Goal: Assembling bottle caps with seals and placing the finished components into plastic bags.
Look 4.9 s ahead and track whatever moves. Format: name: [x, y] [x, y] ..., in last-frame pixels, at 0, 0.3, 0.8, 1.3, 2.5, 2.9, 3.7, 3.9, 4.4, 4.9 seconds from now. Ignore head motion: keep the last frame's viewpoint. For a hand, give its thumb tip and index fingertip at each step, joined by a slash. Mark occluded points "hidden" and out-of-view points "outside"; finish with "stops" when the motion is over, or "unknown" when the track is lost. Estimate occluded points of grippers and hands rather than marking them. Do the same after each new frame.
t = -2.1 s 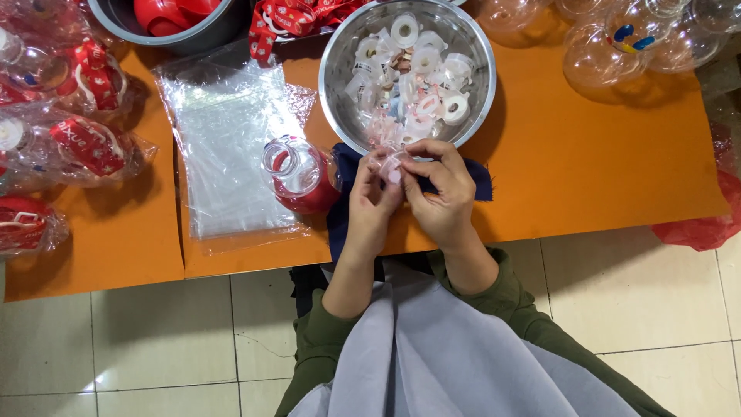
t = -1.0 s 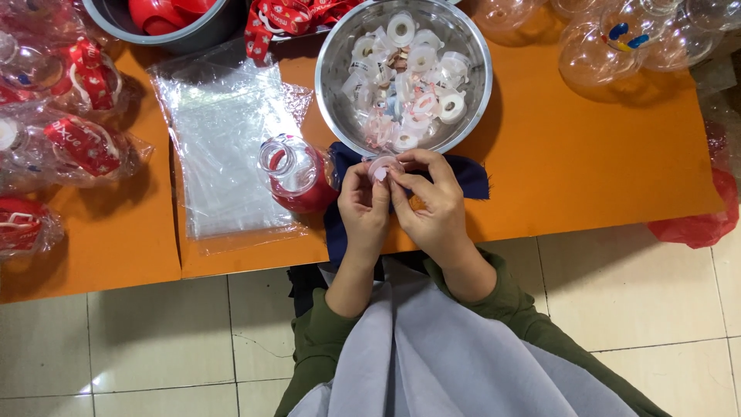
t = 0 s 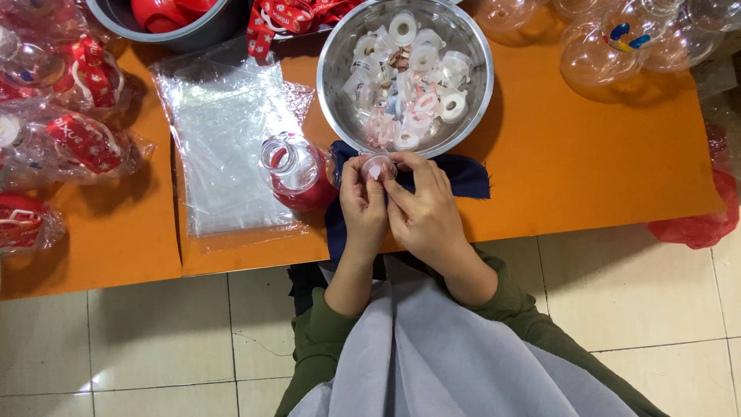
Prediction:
clear bottle cap with white seal: [377, 169] [384, 174] [387, 172] [392, 173] [386, 166] [386, 166] [383, 165] [392, 173] stops
left hand: [374, 170]/[378, 167] [378, 171]/[384, 169] [387, 176]/[393, 164] [390, 178]/[395, 168] [390, 171]/[385, 158] [388, 169]/[386, 158] [384, 170]/[380, 158] [394, 174]/[391, 163] stops
right hand: [391, 185]/[383, 178] [394, 174]/[410, 139] [389, 174]/[393, 142] [394, 182]/[400, 143] [389, 171]/[396, 150] [392, 170]/[398, 151] [387, 164]/[398, 140] [384, 171]/[384, 153] [393, 170]/[390, 153] [394, 164]/[388, 149]

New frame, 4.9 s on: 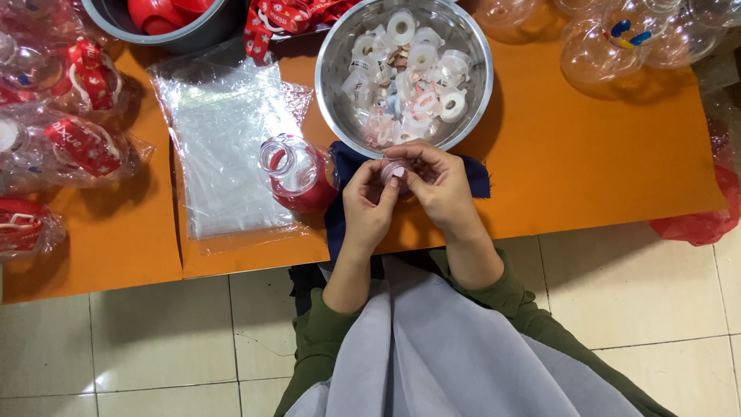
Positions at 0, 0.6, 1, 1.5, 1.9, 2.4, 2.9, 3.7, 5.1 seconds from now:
clear bottle cap with white seal: [395, 174] [392, 171] [381, 165] [385, 169] [387, 169] [390, 166] [385, 166] [394, 170] [397, 177]
left hand: [398, 176]/[395, 163] [390, 172]/[390, 164] [376, 168]/[377, 161] [382, 170]/[383, 165] [382, 170]/[385, 164] [391, 168]/[391, 170] [392, 171]/[381, 158] [405, 184]/[386, 156] [396, 187]/[394, 170]
right hand: [395, 165]/[388, 150] [395, 164]/[388, 154] [390, 170]/[392, 143] [390, 171]/[391, 144] [393, 172]/[390, 147] [397, 169]/[396, 148] [395, 173]/[401, 173] [403, 169]/[407, 173] [402, 180]/[416, 158]

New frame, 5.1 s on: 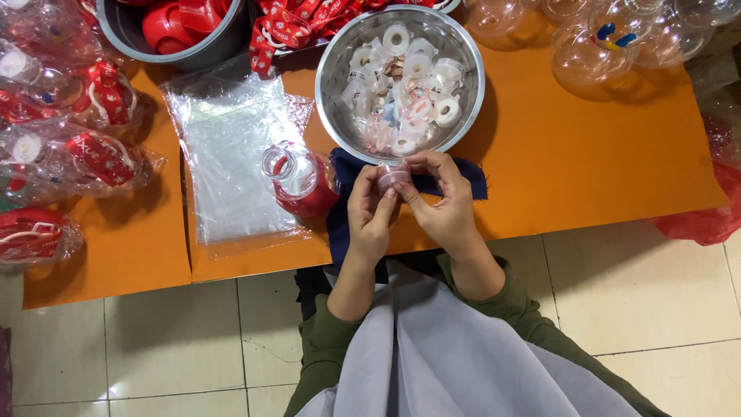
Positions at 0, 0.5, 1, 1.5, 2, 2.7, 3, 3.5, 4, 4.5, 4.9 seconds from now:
clear bottle cap with white seal: [393, 177] [392, 178] [398, 174] [384, 174] [345, 199] [350, 226] [329, 198] [263, 163] [258, 162] [263, 159] [264, 160]
left hand: [392, 188]/[390, 171] [386, 186]/[387, 171] [399, 180]/[393, 169] [383, 178]/[379, 166] [338, 202]/[357, 190] [335, 227]/[332, 187] [297, 224]/[282, 196] [303, 164]/[261, 147] [305, 164]/[261, 145] [311, 165]/[263, 147] [312, 167]/[261, 148]
right hand: [396, 180]/[409, 159] [398, 182]/[409, 173] [405, 170]/[420, 186] [391, 176]/[410, 178] [396, 199]/[404, 174] [362, 225]/[353, 190] [330, 209]/[326, 179] [264, 172]/[234, 148] [261, 176]/[225, 152] [259, 180]/[246, 141] [267, 176]/[253, 144]

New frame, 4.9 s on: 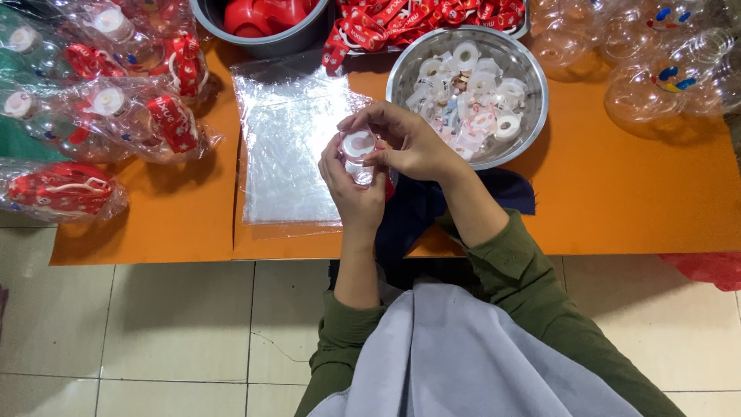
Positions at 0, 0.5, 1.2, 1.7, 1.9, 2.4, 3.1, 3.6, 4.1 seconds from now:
left hand: [385, 161]/[343, 136] [381, 158]/[342, 137] [385, 153]/[345, 135] [387, 148]/[343, 133] [384, 150]/[343, 136] [379, 147]/[340, 135] [386, 146]/[337, 131] [384, 144]/[339, 137] [377, 147]/[341, 137]
right hand: [357, 160]/[352, 127] [350, 165]/[353, 111] [343, 173]/[347, 119] [342, 166]/[373, 102] [344, 167]/[357, 111] [338, 163]/[364, 115] [348, 163]/[363, 117] [356, 158]/[371, 112] [352, 160]/[381, 105]

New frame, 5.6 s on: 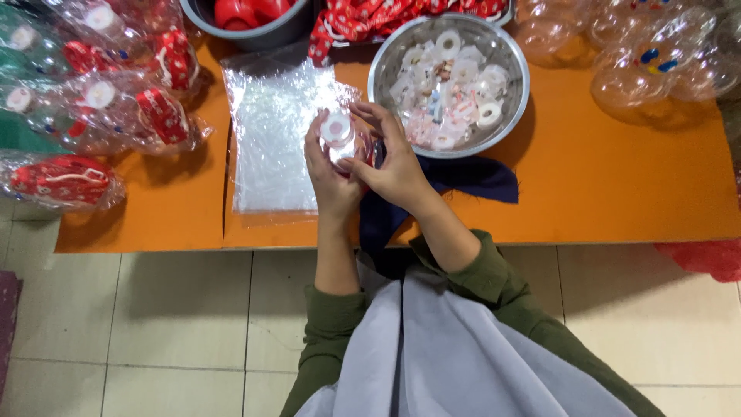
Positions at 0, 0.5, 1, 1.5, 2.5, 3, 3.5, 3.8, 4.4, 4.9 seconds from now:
clear bottle with red base: [346, 148] [349, 165] stops
red printed lanyard with white ring: hidden hidden hidden hidden [444, 131] [460, 194] [446, 181] [412, 197] [415, 218] [403, 220]
left hand: [367, 145]/[324, 112] [423, 175]/[423, 157] [457, 63]/[442, 21] [444, 63]/[426, 22] [459, 133]/[459, 96] [465, 245]/[462, 238] [405, 200]/[416, 166] [367, 176]/[388, 154] [409, 195]/[421, 201] [370, 184]/[398, 192]
right hand: [336, 164]/[356, 103] [429, 107]/[440, 80] [477, 42]/[465, 11] [460, 49]/[442, 12] [472, 144]/[459, 124] [497, 124]/[457, 106] [486, 185]/[490, 212] [419, 231]/[435, 258] [415, 195]/[419, 170] [404, 206]/[401, 181]

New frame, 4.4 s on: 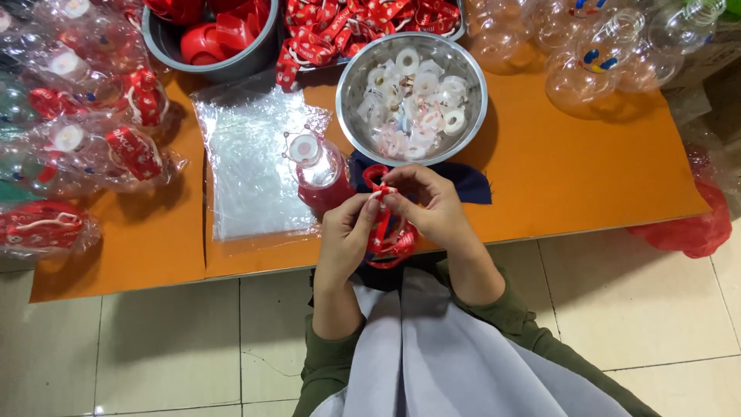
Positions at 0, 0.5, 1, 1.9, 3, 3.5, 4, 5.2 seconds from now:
red printed lanyard with white ring: [386, 220] [373, 223] [393, 207] [399, 210] [395, 209] [383, 213] [377, 222] [382, 242]
left hand: [376, 198]/[389, 203] [338, 191]/[366, 197] [347, 191]/[352, 183] [391, 247]/[399, 240] [386, 222]/[399, 205] [382, 208]/[391, 204] [368, 202]/[381, 231] [394, 235]/[405, 232]
right hand: [384, 199]/[385, 174] [372, 209]/[368, 186] [428, 160]/[419, 168] [430, 139]/[418, 141] [421, 147]/[392, 135] [402, 163]/[399, 167] [389, 188]/[377, 175] [384, 225]/[362, 210]

